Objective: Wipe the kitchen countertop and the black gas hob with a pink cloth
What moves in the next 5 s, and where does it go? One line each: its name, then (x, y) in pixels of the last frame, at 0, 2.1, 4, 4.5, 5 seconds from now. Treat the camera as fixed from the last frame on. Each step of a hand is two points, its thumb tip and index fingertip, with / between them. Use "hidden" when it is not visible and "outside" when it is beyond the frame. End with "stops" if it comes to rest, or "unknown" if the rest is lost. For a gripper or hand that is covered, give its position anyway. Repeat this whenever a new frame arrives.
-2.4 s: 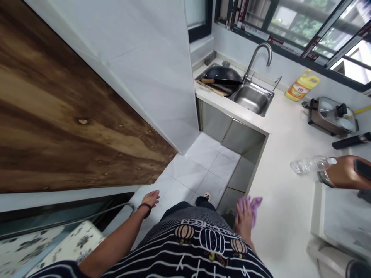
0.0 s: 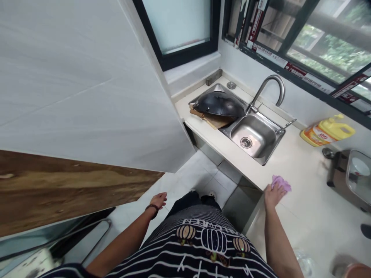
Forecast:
pink cloth: (281, 185) (262, 176) (313, 168) (330, 209) (284, 180)
left hand: (167, 192)/(167, 194) (182, 150)/(181, 155) unknown
right hand: (269, 185)/(276, 181) (253, 179)/(254, 172) (305, 167)/(309, 166) (319, 204)/(323, 204) (275, 179)/(279, 175)

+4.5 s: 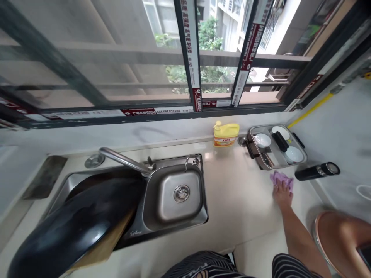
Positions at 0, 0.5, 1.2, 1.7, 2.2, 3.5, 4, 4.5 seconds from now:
pink cloth: (282, 181) (241, 197) outside outside outside outside hidden hidden
clear plastic bottle: hidden outside outside outside outside (279, 251) (265, 243) (246, 233)
right hand: (274, 185)/(276, 178) (235, 207)/(235, 196) outside unknown

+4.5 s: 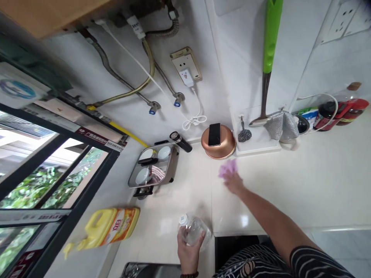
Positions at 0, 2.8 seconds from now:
clear plastic bottle: (194, 230) (345, 174)
left hand: (201, 231)/(185, 225) (335, 188)/(319, 170)

